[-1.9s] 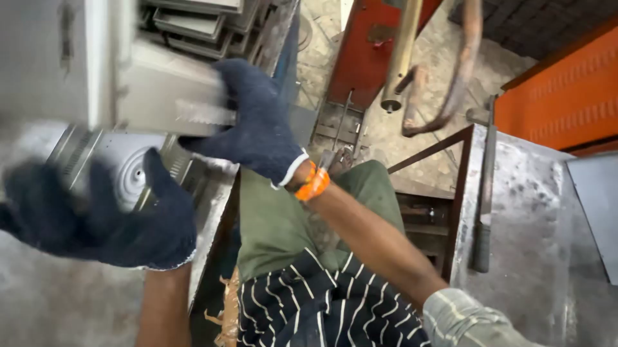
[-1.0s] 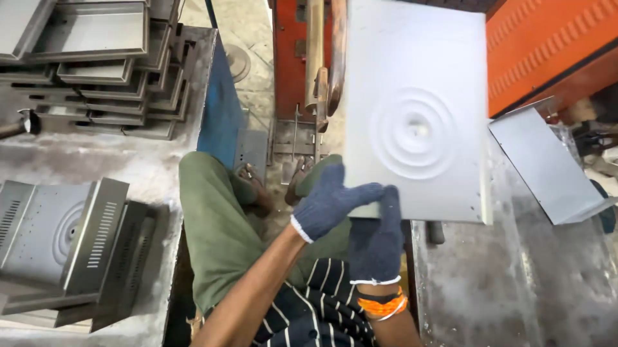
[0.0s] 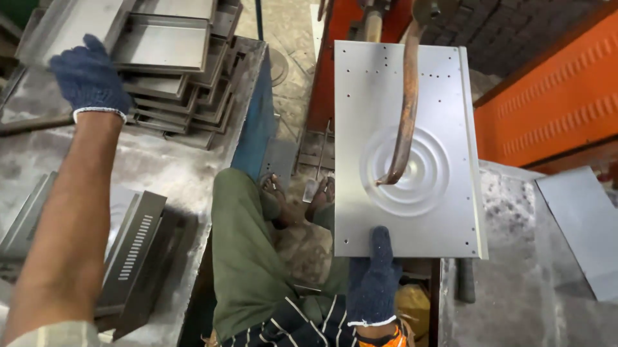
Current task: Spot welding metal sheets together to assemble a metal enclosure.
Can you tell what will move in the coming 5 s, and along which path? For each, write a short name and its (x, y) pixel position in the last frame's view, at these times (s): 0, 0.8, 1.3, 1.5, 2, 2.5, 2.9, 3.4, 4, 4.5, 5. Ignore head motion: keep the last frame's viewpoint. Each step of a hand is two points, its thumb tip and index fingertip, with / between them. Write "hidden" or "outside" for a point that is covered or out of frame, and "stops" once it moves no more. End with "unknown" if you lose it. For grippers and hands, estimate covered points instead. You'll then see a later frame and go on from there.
U-shaped vented metal enclosure body: (408, 149) (402, 148) (407, 139) (402, 144) (395, 142) (393, 139) (389, 141) (391, 150) (400, 152) (390, 144) (419, 125)
narrow metal panel with holes: (72, 27) (256, 100) (335, 160) (341, 167) (338, 157) (331, 167) (346, 168) (346, 168) (378, 181) (404, 163) (420, 137)
left hand: (116, 82)/(88, 51) (222, 163)/(215, 119) (295, 169)/(316, 172) (305, 168)/(324, 174) (302, 175)/(312, 194) (293, 176)/(311, 195) (300, 168)/(322, 184) (308, 167)/(332, 166) (360, 218)/(328, 169) (352, 205)/(328, 154) (364, 158)/(351, 120)
right hand: (379, 236)/(380, 223) (383, 226)/(375, 208) (386, 222)/(390, 208) (382, 223)/(390, 204) (380, 230)/(378, 216) (380, 235)/(376, 222) (374, 251)/(379, 227) (382, 236)/(383, 221) (386, 241)/(387, 227) (432, 239)/(421, 224) (472, 181)/(460, 164)

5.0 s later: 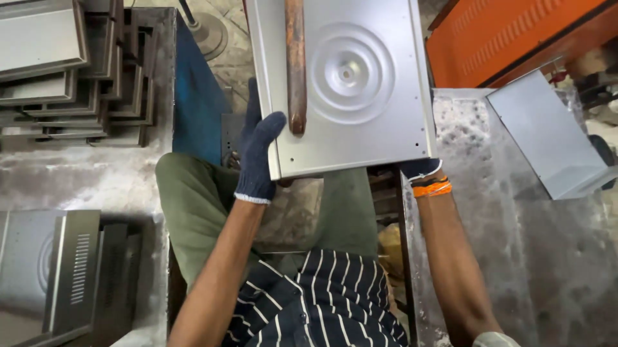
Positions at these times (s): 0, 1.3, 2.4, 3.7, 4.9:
U-shaped vented metal enclosure body: (343, 67) (360, 52) (300, 80) (385, 82) (383, 73)
narrow metal panel with holes: (263, 82) (284, 69) (265, 151) (383, 163) (385, 153)
left hand: (278, 118)/(258, 77) (299, 106)/(274, 72) (187, 120)/(182, 99) (275, 118)/(261, 86) (283, 107)/(267, 84)
right hand: (417, 118)/(404, 102) (448, 97)/(424, 84) (387, 122)/(380, 103) (498, 108)/(491, 100) (488, 89)/(481, 81)

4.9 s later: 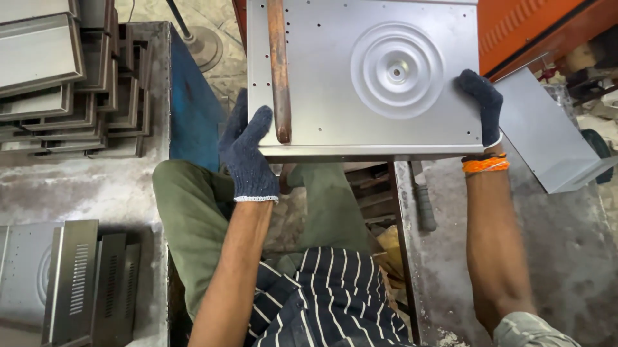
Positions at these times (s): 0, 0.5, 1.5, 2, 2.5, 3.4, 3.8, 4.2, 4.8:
U-shaped vented metal enclosure body: (365, 75) (367, 73) (365, 70) (374, 63) (383, 64) (332, 73) (307, 75) (275, 75) (244, 83)
narrow metal panel with holes: (372, 154) (373, 153) (374, 150) (384, 140) (392, 141) (339, 151) (313, 151) (278, 154) (247, 162)
left hand: (265, 113)/(248, 90) (265, 112)/(249, 90) (262, 114)/(246, 91) (310, 155)/(248, 89) (316, 157)/(262, 95) (259, 161)/(217, 107) (239, 161)/(195, 109) (206, 165)/(149, 111) (179, 167)/(115, 121)
right hand: (471, 87)/(464, 79) (473, 86)/(468, 76) (468, 83)/(465, 74) (477, 69)/(474, 61) (486, 68)/(480, 63) (439, 81)/(435, 71) (414, 79)/(407, 69) (383, 82)/(376, 71) (354, 84)/(342, 78)

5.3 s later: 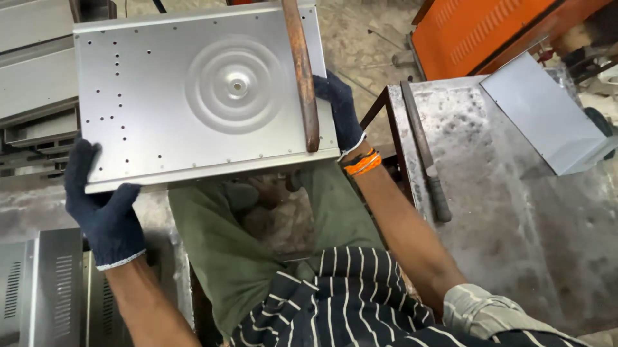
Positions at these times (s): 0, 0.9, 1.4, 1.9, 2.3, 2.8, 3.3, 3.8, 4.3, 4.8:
U-shaped vented metal enclosure body: (205, 96) (318, 98) (293, 131) (321, 134) (333, 137) (338, 147) (335, 121) (336, 126) (340, 134) (334, 176)
narrow metal panel with holes: (214, 174) (312, 170) (311, 157) hidden hidden hidden (343, 145) (346, 151) (325, 167) (305, 183)
left hand: (136, 190)/(81, 145) (227, 156)/(233, 150) (234, 122)/(220, 112) (244, 108)/(245, 106) (250, 107)/(259, 105) (261, 113)/(267, 116) (248, 73)/(258, 91) (254, 81)/(264, 94) (255, 98)/(266, 110) (223, 128)/(239, 127)
right hand: (318, 80)/(303, 73) (400, 112)/(391, 111) (355, 91)/(365, 67) (291, 94)/(319, 110) (306, 98)/(336, 112) (306, 106)/(336, 122) (301, 81)/(328, 94) (305, 89)/(335, 104) (307, 101)/(336, 113) (313, 153)/(315, 144)

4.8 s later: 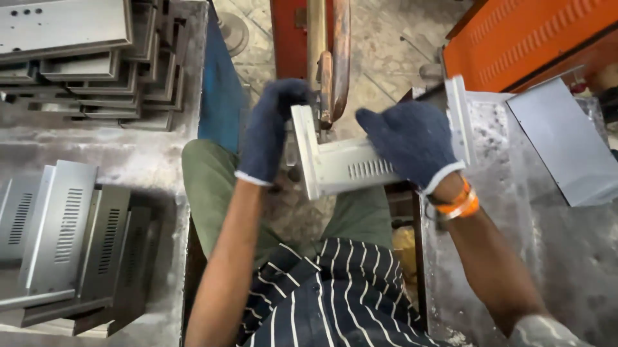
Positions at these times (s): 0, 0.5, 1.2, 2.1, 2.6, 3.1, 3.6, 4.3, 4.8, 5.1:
U-shaped vented metal enclosure body: (381, 159) (324, 193) (257, 125) (268, 100) (268, 97) (272, 85) (280, 77) (276, 86) (275, 94) (273, 111)
narrow metal panel with holes: (351, 163) (327, 189) hidden hidden hidden hidden (289, 80) (283, 94) (281, 109) (365, 148)
left hand: (281, 92)/(295, 95) (217, 162)/(226, 172) (300, 92)/(277, 105) (307, 70)/(283, 85) (307, 71)/(286, 85) (309, 60)/(286, 76) (317, 49)/(294, 63) (316, 53)/(295, 64) (314, 69)/(293, 81) (311, 79)/(288, 95)
right hand: (368, 132)/(369, 124) (460, 150)/(422, 153) (356, 95)/(344, 109) (351, 88)/(352, 73) (350, 88)/(355, 74) (348, 76)/(353, 60) (368, 45)/(359, 70) (368, 55)/(360, 67) (355, 79)/(360, 72) (363, 90)/(357, 83)

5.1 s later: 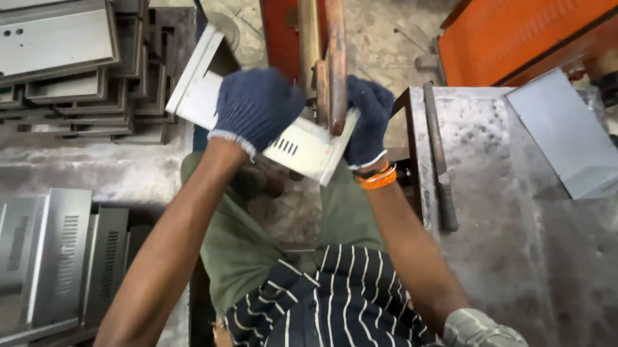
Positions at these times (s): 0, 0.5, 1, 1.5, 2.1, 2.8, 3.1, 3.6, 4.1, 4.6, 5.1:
U-shaped vented metal enclosure body: (261, 127) (313, 219) (570, 259) (572, 237) (586, 249) (568, 266) stops
narrow metal panel with holes: (362, 177) (518, 242) outside outside outside (567, 255) stops
U-shaped vented metal enclosure body: (43, 258) (43, 258) (43, 258) (43, 258) (43, 258) (43, 258) (43, 258) (8, 247) (63, 245) (99, 172) (467, 126)
left hand: (299, 89)/(277, 106) (346, 165)/(320, 198) (587, 249)/(576, 223) (513, 212)/(506, 196) (485, 191)/(481, 190) (297, 139)/(295, 132) (146, 151)/(125, 138) (72, 232)/(13, 228) outside (140, 164)/(123, 145) (400, 183)/(395, 151)
right hand: (354, 94)/(348, 88) (407, 109)/(407, 148) outside (506, 202)/(522, 211) (516, 205)/(534, 213) (319, 155)/(319, 149) (201, 182)/(199, 171) (123, 226)/(109, 207) (94, 241)/outside (166, 190)/(231, 114) (415, 172)/(379, 160)

